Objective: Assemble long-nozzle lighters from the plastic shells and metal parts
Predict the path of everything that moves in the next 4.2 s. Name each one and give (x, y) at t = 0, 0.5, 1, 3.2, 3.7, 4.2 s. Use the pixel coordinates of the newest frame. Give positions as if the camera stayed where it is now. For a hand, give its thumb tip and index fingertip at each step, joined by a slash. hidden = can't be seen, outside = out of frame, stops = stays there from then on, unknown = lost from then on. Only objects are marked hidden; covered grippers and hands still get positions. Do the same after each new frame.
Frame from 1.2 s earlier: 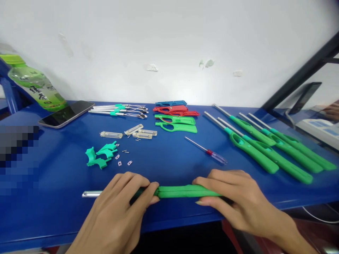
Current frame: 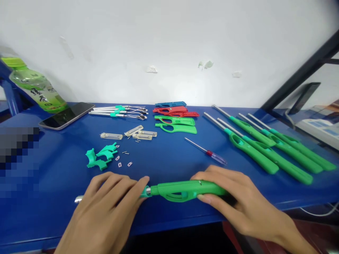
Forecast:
green long-nozzle lighter: (163, 190) (165, 197) (156, 208) (157, 210) (159, 204) (160, 204)
left hand: (137, 199)/(150, 182) (129, 205)/(158, 186) (149, 205)/(156, 183) unknown
right hand: (202, 193)/(191, 183) (204, 207)/(186, 193) (200, 212)/(183, 196) (201, 227)/(186, 199) (181, 216)/(194, 224) (189, 211)/(180, 196)

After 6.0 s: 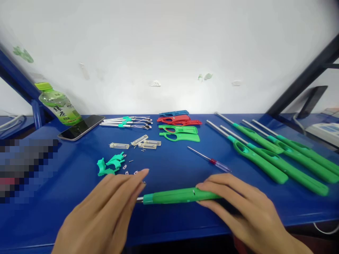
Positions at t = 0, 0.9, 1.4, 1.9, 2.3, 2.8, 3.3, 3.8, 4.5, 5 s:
green long-nozzle lighter: (162, 198) (161, 198) (162, 198) (165, 200) (162, 200) (173, 195) stops
screwdriver with purple and red handle: (212, 161) (212, 161) (212, 161) (212, 161) (212, 161) (230, 162) (256, 157) (254, 158) (253, 161) (253, 163)
tiny screw: hidden hidden hidden hidden hidden hidden (196, 172) (199, 173) (202, 174) (204, 176)
left hand: (135, 198)/(151, 179) (154, 191)/(166, 185) (152, 195)/(168, 189) (153, 192)/(167, 191) (152, 199)/(163, 186) (175, 171)/(180, 171) (188, 168)/(199, 170) (191, 172)/(203, 177) (192, 173)/(205, 178) (194, 175)/(204, 180)
right hand: (205, 199)/(198, 188) (220, 206)/(186, 203) (207, 207)/(183, 203) (204, 205)/(184, 203) (223, 178)/(212, 164) (247, 160)/(241, 156) (303, 147)/(307, 123) (292, 144)/(301, 123) (293, 146)/(300, 124) (293, 148)/(297, 128)

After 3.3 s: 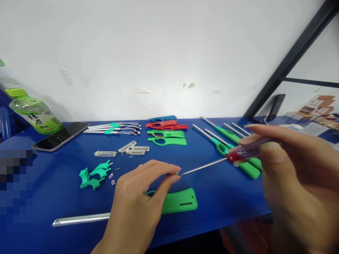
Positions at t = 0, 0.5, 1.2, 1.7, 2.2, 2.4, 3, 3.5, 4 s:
green long-nozzle lighter: (163, 205) (163, 205) (163, 205) (163, 205) (163, 205) (163, 205) (138, 209) stops
screwdriver with purple and red handle: (229, 157) (228, 158) (227, 161) (228, 162) (228, 162) (228, 163) (229, 175) (229, 172) (215, 178)
tiny screw: (180, 175) (183, 176) (186, 177) (187, 178) (190, 180) (190, 182) (199, 192) (202, 193) hidden
left hand: (173, 172)/(182, 173) (176, 176)/(186, 179) (177, 176)/(188, 180) (178, 178)/(187, 182) (180, 181)/(191, 179) (182, 182)/(193, 182) (190, 190)/(204, 185) (194, 194)/(206, 182) (190, 192)/(203, 193)
right hand: (256, 147)/(255, 128) (250, 145)/(251, 128) (251, 147)/(251, 130) (251, 149)/(250, 133) (251, 148)/(244, 135) (254, 150)/(247, 138) (242, 163)/(249, 160) (244, 158)/(248, 150) (225, 173)/(220, 170)

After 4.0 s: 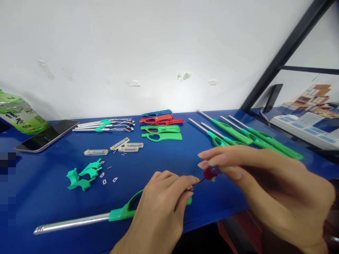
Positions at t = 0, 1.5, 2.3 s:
screwdriver with purple and red handle: (208, 174) (201, 177) (196, 182)
right hand: (220, 168)/(212, 165) (210, 173)/(193, 158) (202, 178)/(193, 165)

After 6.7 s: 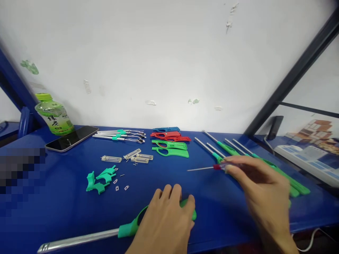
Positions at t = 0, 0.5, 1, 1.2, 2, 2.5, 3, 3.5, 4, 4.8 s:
green long-nozzle lighter: (135, 225) (166, 200) (199, 173) (197, 176) (191, 176) (192, 171) (193, 171) (194, 170) (223, 173) (224, 174)
screwdriver with purple and red handle: (216, 167) (188, 175) stops
right hand: (225, 164)/(226, 162) (205, 186)/(192, 190) (211, 183)/(193, 183) (207, 186)/(190, 187) (227, 222)/(200, 169) (224, 217)/(198, 172) (224, 219)/(199, 173) (221, 216)/(199, 169) (237, 192)/(227, 176) (194, 147)/(190, 142)

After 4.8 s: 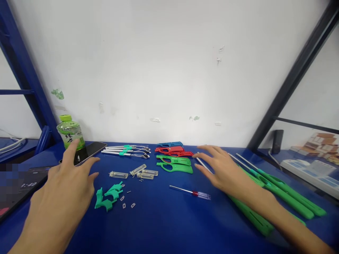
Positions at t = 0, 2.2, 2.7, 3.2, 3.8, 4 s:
green plastic shell half: (175, 160) (178, 230) (181, 229) (178, 232) stops
metal nozzle with teal collar and wires: hidden (134, 183) (137, 210) (141, 238) (136, 233) (136, 232)
left hand: (112, 170)/(113, 173) (144, 186)/(146, 177) unknown
right hand: (198, 163)/(194, 157) (186, 240)/(180, 218) (187, 242)/(180, 221) (190, 239)/(181, 223) (192, 238)/(182, 221) (192, 237)/(181, 219)

